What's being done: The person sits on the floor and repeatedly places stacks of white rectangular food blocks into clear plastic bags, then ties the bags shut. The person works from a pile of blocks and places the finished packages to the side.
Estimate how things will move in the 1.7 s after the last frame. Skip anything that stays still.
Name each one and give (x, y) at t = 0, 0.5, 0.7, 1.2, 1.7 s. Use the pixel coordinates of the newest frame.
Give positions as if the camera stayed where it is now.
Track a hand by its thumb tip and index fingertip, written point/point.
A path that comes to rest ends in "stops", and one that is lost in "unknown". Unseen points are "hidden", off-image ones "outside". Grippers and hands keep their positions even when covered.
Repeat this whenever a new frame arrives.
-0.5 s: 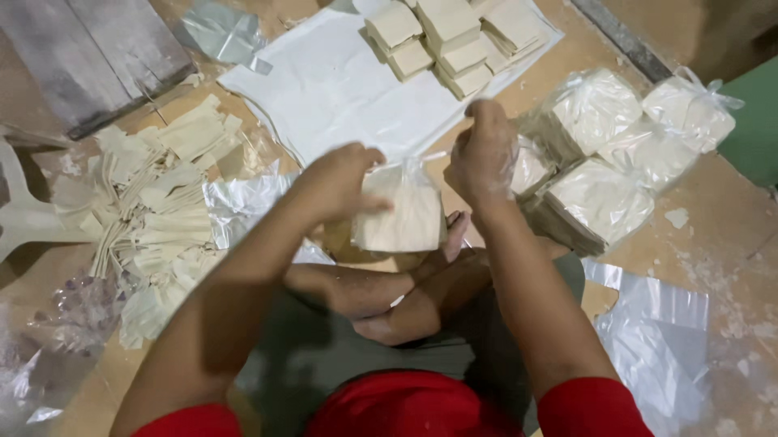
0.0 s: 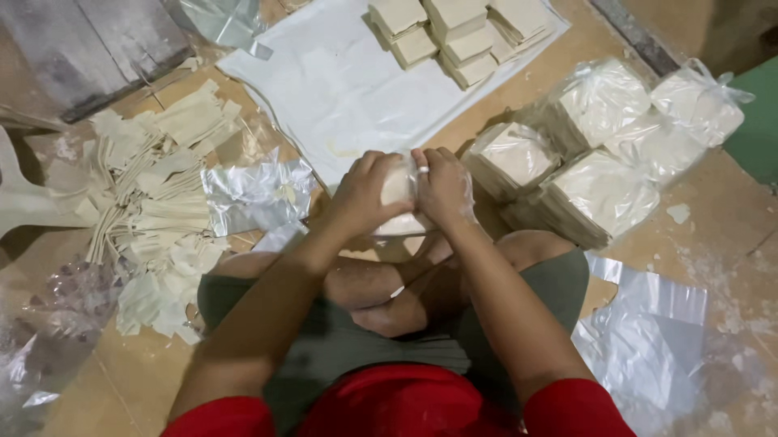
left hand: (415, 207)/(400, 158) (402, 149)/(393, 161) (396, 145)/(389, 163) (357, 150)/(353, 163) (419, 140)/(428, 131)
right hand: (414, 151)/(422, 166) (413, 136)/(416, 156) (416, 135)/(418, 151) (444, 149)/(449, 148) (425, 112)/(429, 118)

